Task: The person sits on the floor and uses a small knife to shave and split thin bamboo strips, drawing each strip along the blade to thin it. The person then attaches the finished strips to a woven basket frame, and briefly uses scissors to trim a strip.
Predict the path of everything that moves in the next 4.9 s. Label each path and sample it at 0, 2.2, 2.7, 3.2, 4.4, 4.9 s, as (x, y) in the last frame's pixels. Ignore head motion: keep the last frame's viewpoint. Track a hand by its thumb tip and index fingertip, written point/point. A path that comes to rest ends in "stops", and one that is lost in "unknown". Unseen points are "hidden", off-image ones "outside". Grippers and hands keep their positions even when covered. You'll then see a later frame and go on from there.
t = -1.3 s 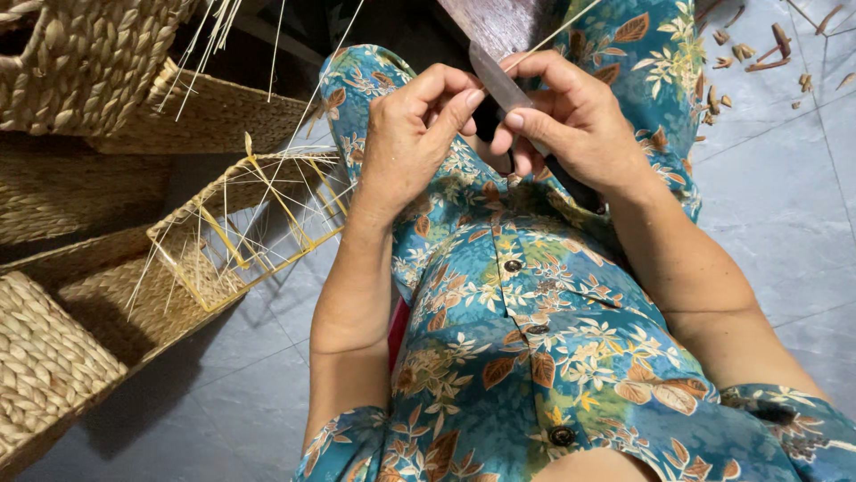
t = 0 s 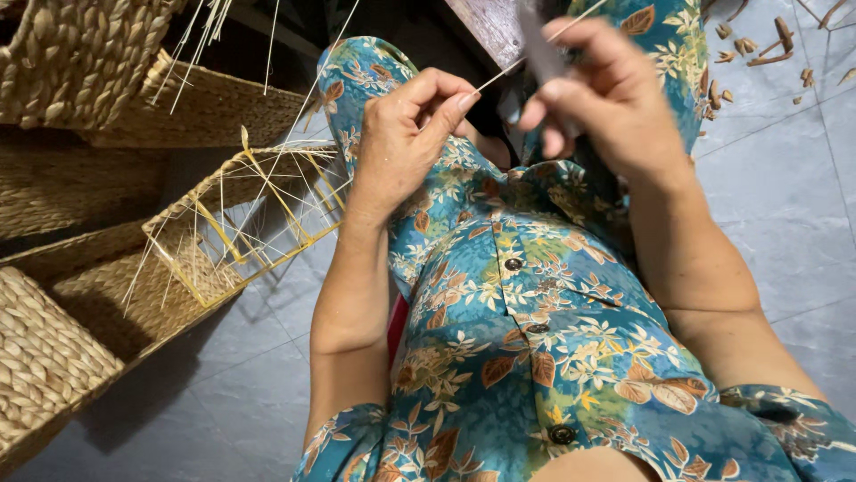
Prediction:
small knife with black handle: (559, 91) hidden hidden (543, 78) (562, 93) (555, 103)
thin bamboo strip: (528, 56) hidden hidden (503, 57) (495, 62) (468, 77)

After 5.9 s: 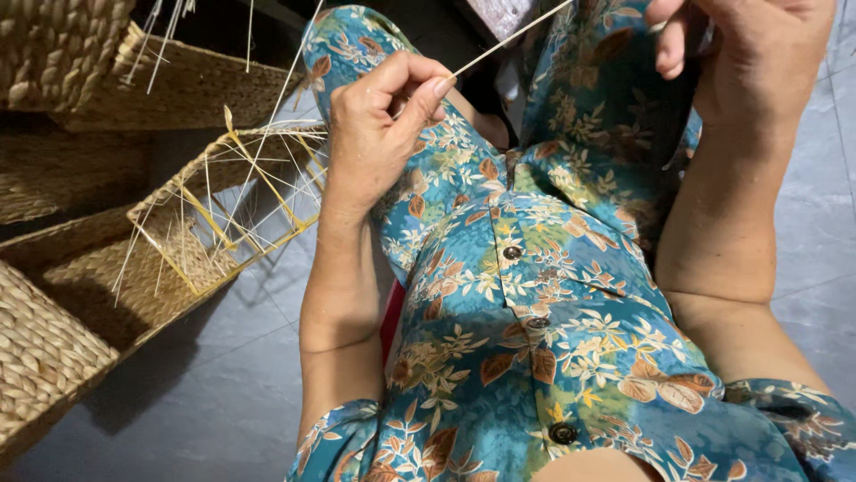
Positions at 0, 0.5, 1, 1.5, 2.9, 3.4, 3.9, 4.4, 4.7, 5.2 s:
small knife with black handle: (562, 75) (560, 54) (575, 63) (589, 72) (578, 56) (562, 71) (551, 63) (538, 82) (627, 49) (595, 67)
thin bamboo strip: (508, 40) (525, 28) (541, 24) (535, 26) (537, 30) (565, 5) (567, 5) (551, 12) (546, 21) (540, 22)
left hand: (446, 75)/(445, 78) (469, 66)/(469, 68) (452, 79)/(453, 81) (473, 71)/(473, 72) (481, 69)/(480, 68) (493, 62)/(496, 58) (479, 75)/(480, 73) (483, 63)/(482, 65) (476, 71)/(475, 76) (473, 78)/(474, 75)
right hand: outside/(679, 10) (553, 57)/outside outside (570, 50)/(565, 3) (572, 52)/(567, 4) (556, 63)/(552, 1) (547, 69)/(537, 23) (530, 74)/(518, 29) (615, 12)/outside (570, 39)/outside

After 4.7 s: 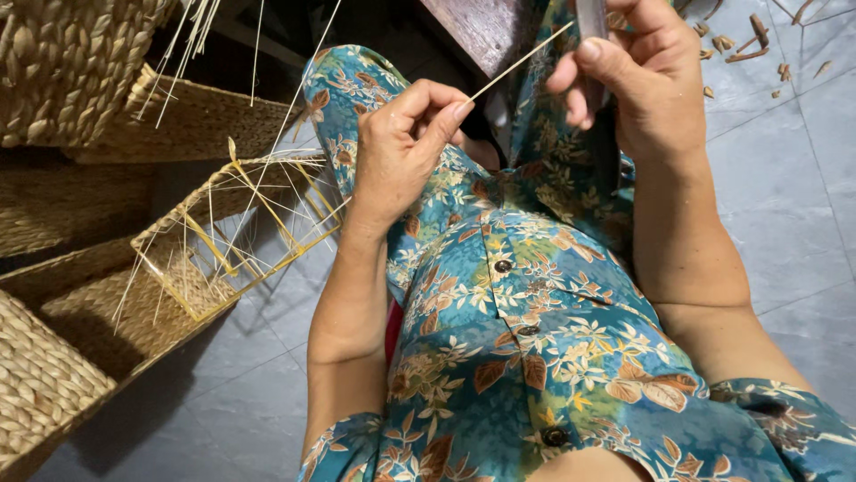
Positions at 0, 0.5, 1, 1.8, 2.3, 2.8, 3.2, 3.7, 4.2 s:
small knife with black handle: (598, 80) (570, 96) (608, 65) (518, 117) (516, 114) (529, 109) (593, 62) (555, 97) (596, 72)
thin bamboo strip: (524, 58) (519, 59) (525, 60) (529, 51) (525, 48) (532, 45) (547, 38) (511, 60) (514, 54)
right hand: (585, 49)/(583, 19) (546, 73)/(543, 34) (598, 47)/(598, 2) (510, 110)/(496, 75) (510, 110)/(494, 70) (525, 102)/(513, 54) (593, 46)/outside (545, 74)/(544, 36) (585, 40)/(582, 5)

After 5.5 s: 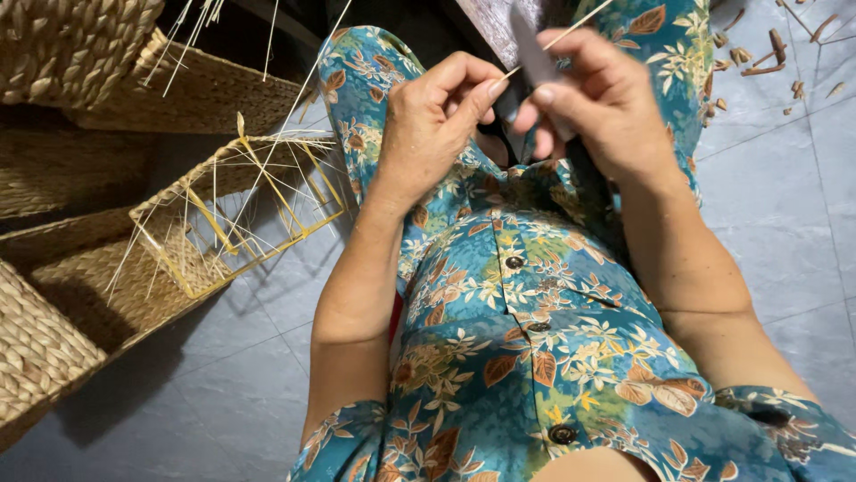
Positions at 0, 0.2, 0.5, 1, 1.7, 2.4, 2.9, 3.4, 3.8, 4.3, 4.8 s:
small knife with black handle: (552, 96) (645, 74) (585, 88) (554, 93) (605, 88) (592, 94) (591, 92) (670, 64) (546, 68) (672, 54) (617, 64)
thin bamboo strip: (551, 44) (553, 44) (546, 50) (547, 51) (539, 70) (536, 70) (538, 64) (569, 49) (597, 6) outside outside
left hand: (498, 85)/(498, 84) (488, 85)/(489, 84) (506, 85)/(510, 80) (496, 101)/(493, 99) (491, 119)/(488, 116) (502, 102)/(507, 108) (498, 91)/(504, 108) (435, 126)/(427, 127) (488, 102)/(500, 76) (278, 44)/(279, 21) (264, 119)/(260, 96)
right hand: (548, 91)/(546, 54) (641, 18)/outside (575, 62)/(574, 31) (552, 88)/(544, 50) (596, 57)/(593, 34) (580, 61)/(580, 33) (573, 61)/(567, 32) (671, 9)/outside (551, 75)/(540, 31) (679, 13)/outside (616, 36)/(603, 2)

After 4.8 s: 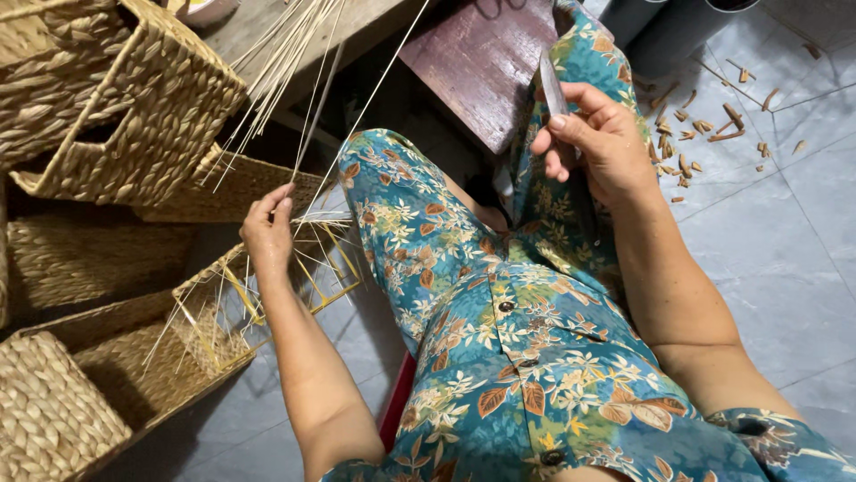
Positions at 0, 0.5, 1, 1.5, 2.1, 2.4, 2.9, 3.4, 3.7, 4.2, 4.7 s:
small knife with black handle: (564, 137) (553, 136) (550, 142) (549, 141) (547, 125) (547, 114) (540, 113) (542, 117) (546, 121) (550, 128) (549, 134)
thin bamboo strip: (316, 107) (345, 120) (346, 124) (326, 108) (326, 108) (353, 62) (376, 89) stops
thin bamboo strip: (358, 118) (358, 118) (358, 118) (358, 118) (353, 78) (368, 76) (373, 88) stops
thin bamboo strip: hidden hidden hidden hidden hidden hidden hidden (263, 47) (235, 58) (137, 83) outside
left hand: (288, 202)/(285, 185) (284, 225)/(282, 212) (254, 252)/(253, 237) (261, 248)/(243, 227) (379, 103)/(348, 72) (375, 79)/(371, 68) (312, 48)/(291, 36) (274, 38)/(271, 41) (238, 74)/(237, 71) (111, 171)/(107, 168) outside
right hand: (558, 117)/(545, 95) (544, 121)/(533, 102) (542, 124)/(528, 105) (537, 123)/(524, 104) (531, 102)/(519, 85) (533, 91)/(521, 76) (526, 88)/(515, 76) (527, 91)/(512, 76) (532, 95)/(516, 79) (539, 101)/(518, 93) (537, 96)/(515, 94)

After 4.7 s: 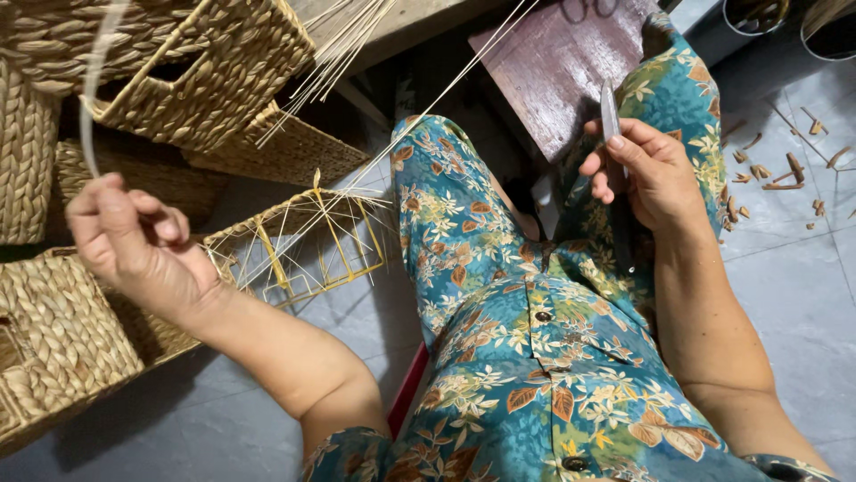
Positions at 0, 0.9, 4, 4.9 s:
small knife with black handle: (615, 171) (610, 130) (543, 92) (543, 92)
thin bamboo strip: (91, 94) (138, 265) outside outside
metal scissors: (588, 9) (588, 9) outside outside
left hand: (104, 193)/(110, 193) outside/(24, 271) outside (408, 96)/(414, 96)
right hand: (616, 136)/(593, 129) (616, 95)/(594, 92) outside outside

